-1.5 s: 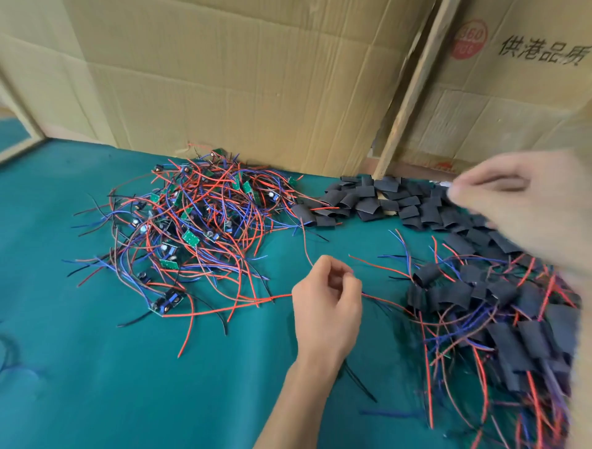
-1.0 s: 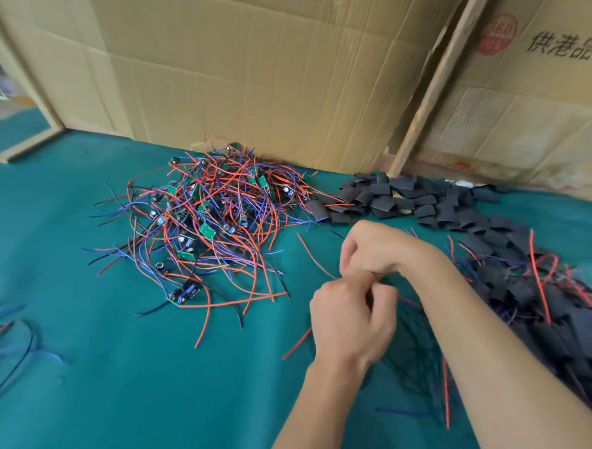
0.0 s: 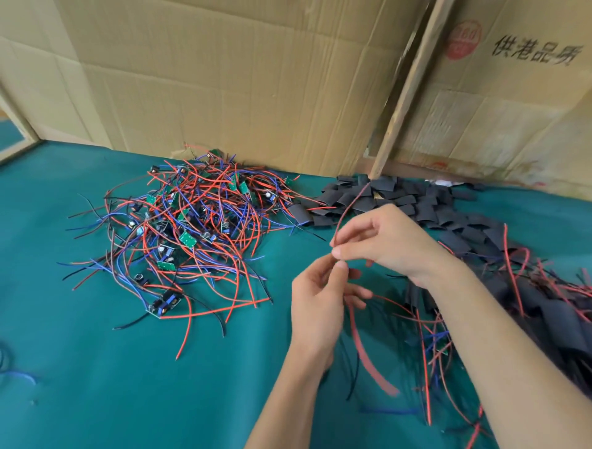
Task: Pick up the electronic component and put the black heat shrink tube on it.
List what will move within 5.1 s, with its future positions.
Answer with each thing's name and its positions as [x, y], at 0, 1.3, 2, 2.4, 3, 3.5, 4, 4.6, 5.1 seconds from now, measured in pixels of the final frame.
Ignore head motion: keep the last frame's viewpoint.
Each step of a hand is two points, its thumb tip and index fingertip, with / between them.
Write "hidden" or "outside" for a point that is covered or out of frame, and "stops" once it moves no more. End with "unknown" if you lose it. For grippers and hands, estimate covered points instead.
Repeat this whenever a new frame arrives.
small circuit board with wires: [340, 266] [328, 280] [328, 284] [332, 285] [361, 266] [353, 256] [357, 258] [354, 258] [349, 269]
black heat shrink tube: hidden [337, 266] [393, 224] [344, 258] [371, 254] [363, 246] [366, 247] [359, 248] [350, 266]
left hand: [341, 262]/[355, 260] [327, 273]/[342, 260] [330, 268]/[348, 263] [340, 270]/[339, 256] [354, 273]/[354, 269] [341, 267]/[343, 260] [343, 269]/[348, 264] [340, 268]/[345, 263] [339, 270]/[334, 264]
right hand: [335, 251]/[334, 250] [335, 282]/[348, 268] [399, 211]/[404, 215] [341, 254]/[349, 242] [365, 238]/[378, 231] [364, 234]/[371, 232] [365, 231]/[374, 231] [362, 229]/[373, 231] [350, 254]/[351, 249]

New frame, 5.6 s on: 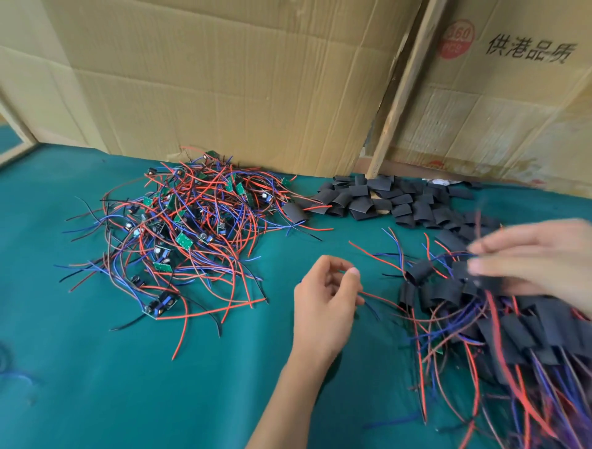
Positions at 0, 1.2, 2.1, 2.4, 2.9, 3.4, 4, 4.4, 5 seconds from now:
small circuit board with wires: hidden hidden [311, 155] [339, 272] [336, 294] [332, 289] [334, 289] [336, 289] [333, 284]
black heat shrink tube: [293, 213] [326, 233] [339, 177] [364, 206] [398, 246] [399, 233] [393, 224] [357, 242] [341, 258]
left hand: [354, 272]/[356, 276] [324, 276]/[323, 258] [329, 278]/[337, 272] [322, 249]/[344, 260] [329, 256]/[350, 265] [329, 268]/[348, 260] [331, 269]/[349, 261] [338, 267]/[346, 255] [332, 275]/[335, 247]
right hand: [466, 283]/[469, 256] [311, 223]/[307, 213] [305, 159]/[311, 164] [338, 279]/[348, 275] [376, 240]/[369, 226] [407, 214]/[408, 227] [398, 207]/[389, 220] [353, 224]/[364, 223] [332, 244]/[322, 241]

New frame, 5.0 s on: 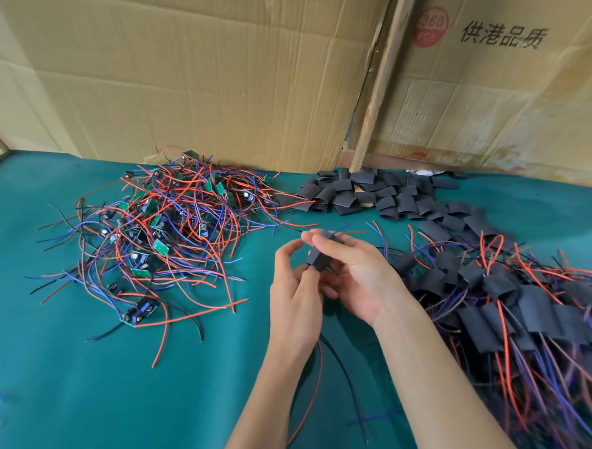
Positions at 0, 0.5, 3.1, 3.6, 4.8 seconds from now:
small circuit board with wires: [314, 280] [337, 271] hidden hidden hidden
black heat shrink tube: [321, 255] [371, 226] hidden hidden hidden
small circuit board with wires: hidden hidden [255, 159] [308, 282] [312, 280]
left hand: [313, 272]/[315, 244] [338, 278]/[338, 269] [316, 276]/[327, 267] [302, 258]/[322, 263] [308, 259]/[322, 253]
right hand: [311, 241]/[303, 238] [362, 213]/[365, 203] [245, 154]/[240, 165] [324, 244]/[321, 246] [365, 196]/[377, 198]

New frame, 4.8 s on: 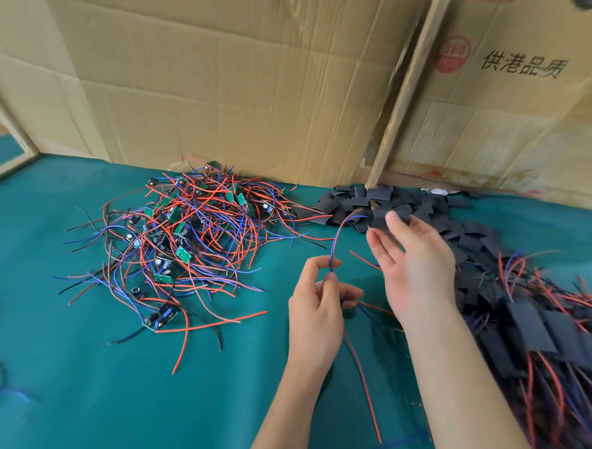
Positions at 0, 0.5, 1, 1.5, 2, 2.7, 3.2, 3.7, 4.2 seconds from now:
small circuit board with wires: [333, 294] [337, 296] [335, 295] [332, 295] [335, 295] [337, 295] [333, 296] [334, 291] [358, 280]
black heat shrink tube: [386, 218] [393, 223] [399, 228] [390, 228] [385, 226] [401, 231] [359, 257] [351, 255] [380, 247]
left hand: [330, 273]/[344, 268] [334, 276]/[351, 272] [331, 275]/[348, 271] [329, 274]/[343, 270] [330, 275]/[346, 271] [334, 279]/[354, 277] [342, 276]/[350, 269] [338, 271]/[335, 269] [350, 286]/[354, 285]
right hand: [389, 214]/[400, 216] [395, 219]/[401, 224] [403, 223]/[403, 226] [389, 222]/[389, 227] [384, 223]/[384, 227] [399, 225]/[397, 229] [351, 265]/[361, 247] [349, 250]/[339, 240] [374, 245]/[372, 235]

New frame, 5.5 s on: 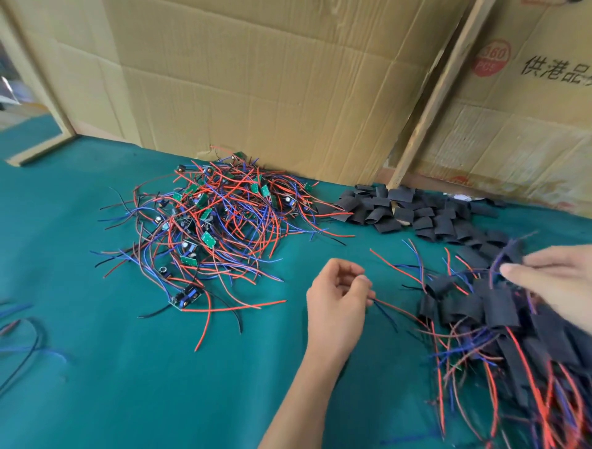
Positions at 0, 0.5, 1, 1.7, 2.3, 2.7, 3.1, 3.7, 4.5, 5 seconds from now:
small circuit board with wires: [209, 240] [209, 240] [284, 200] [357, 278] [354, 292] [348, 289] [348, 290] [351, 290] stops
black heat shrink tube: hidden hidden hidden hidden [381, 212] [352, 266] [350, 270] [412, 215] [401, 219] [399, 223]
right hand: [504, 284]/[521, 277] [203, 246]/[220, 234] [280, 196]/[286, 208] [355, 275]/[361, 313] [376, 215]/[383, 201] [361, 286]/[348, 257] [349, 278]/[352, 265] [415, 213]/[425, 211] [404, 210]/[419, 219] [406, 211]/[414, 221]

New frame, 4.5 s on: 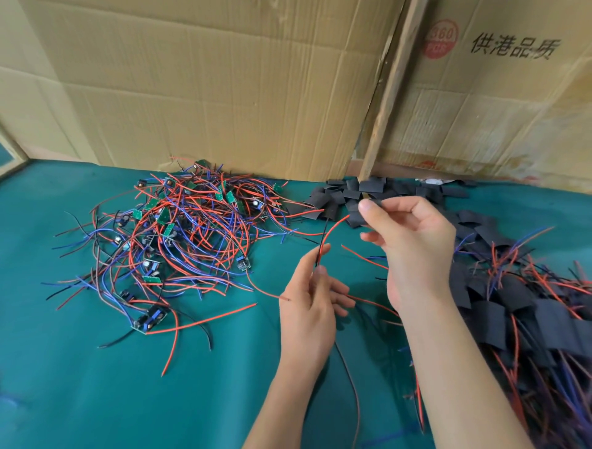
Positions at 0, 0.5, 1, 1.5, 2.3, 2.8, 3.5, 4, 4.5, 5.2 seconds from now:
small circuit board with wires: [320, 292] [322, 291] [322, 290] [330, 283] [333, 264] [340, 270] [481, 261] hidden hidden hidden
black heat shrink tube: [362, 212] [361, 217] [338, 248] [357, 234] [342, 250] [345, 256] [481, 258] hidden hidden hidden
small circuit board with wires: [243, 264] [243, 264] [243, 264] [243, 264] [243, 264] [243, 264] [243, 264] [240, 262] [316, 198] [337, 298]
left hand: [317, 267]/[331, 247] [323, 268]/[345, 255] [330, 269]/[347, 254] [333, 285]/[333, 258] [331, 273]/[330, 271] [337, 274]/[338, 275] [333, 278]/[331, 277] unknown
right hand: [364, 203]/[379, 210] [367, 204]/[376, 213] [336, 241]/[346, 221] [355, 233]/[368, 220] [350, 248]/[345, 233] [351, 251]/[343, 238] [455, 244]/[447, 235] [235, 267]/[245, 259] [311, 196]/[315, 195] [354, 224]/[350, 208]

